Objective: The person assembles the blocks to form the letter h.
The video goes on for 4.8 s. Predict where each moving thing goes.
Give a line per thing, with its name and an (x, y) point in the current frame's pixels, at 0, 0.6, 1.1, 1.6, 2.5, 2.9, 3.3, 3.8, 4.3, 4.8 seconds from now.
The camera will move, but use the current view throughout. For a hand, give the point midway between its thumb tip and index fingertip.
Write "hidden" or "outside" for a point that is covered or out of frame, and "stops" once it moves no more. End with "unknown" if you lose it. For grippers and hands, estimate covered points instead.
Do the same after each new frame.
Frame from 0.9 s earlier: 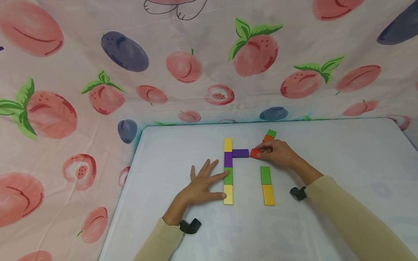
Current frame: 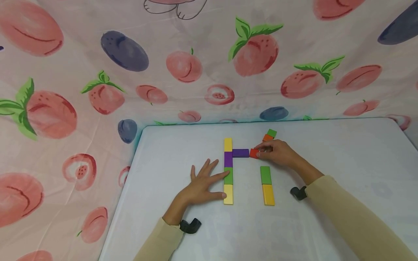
right hand: (257, 152) (257, 152) (257, 152) (257, 152) (257, 152) (257, 152) (260, 147) (268, 140) stops

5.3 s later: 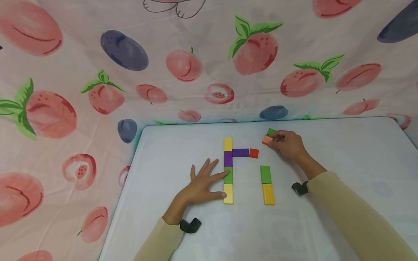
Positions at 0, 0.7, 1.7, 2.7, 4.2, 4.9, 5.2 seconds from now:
small orange square block: (267, 140) (268, 144) (268, 151) (264, 154) stops
right hand: (270, 141) (272, 144) (270, 150) (266, 154) stops

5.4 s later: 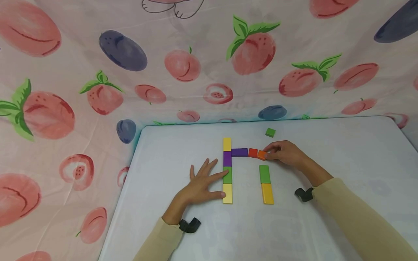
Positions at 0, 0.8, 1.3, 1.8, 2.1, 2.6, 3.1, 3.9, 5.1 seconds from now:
small green square block: (270, 132) (270, 132) (270, 132) (270, 132) (269, 132) (270, 132) (271, 135) (270, 148) (264, 160)
right hand: (266, 154) (265, 152) (272, 134) (274, 130) (273, 132) (273, 134) (274, 135) (272, 147) (267, 159)

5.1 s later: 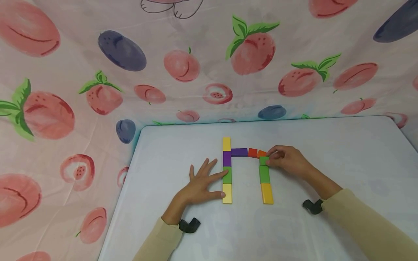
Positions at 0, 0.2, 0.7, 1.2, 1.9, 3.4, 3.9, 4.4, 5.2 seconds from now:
right hand: (267, 159) (267, 160) (266, 162) (265, 164) (268, 154) (266, 153) (263, 173) (264, 179) (267, 178)

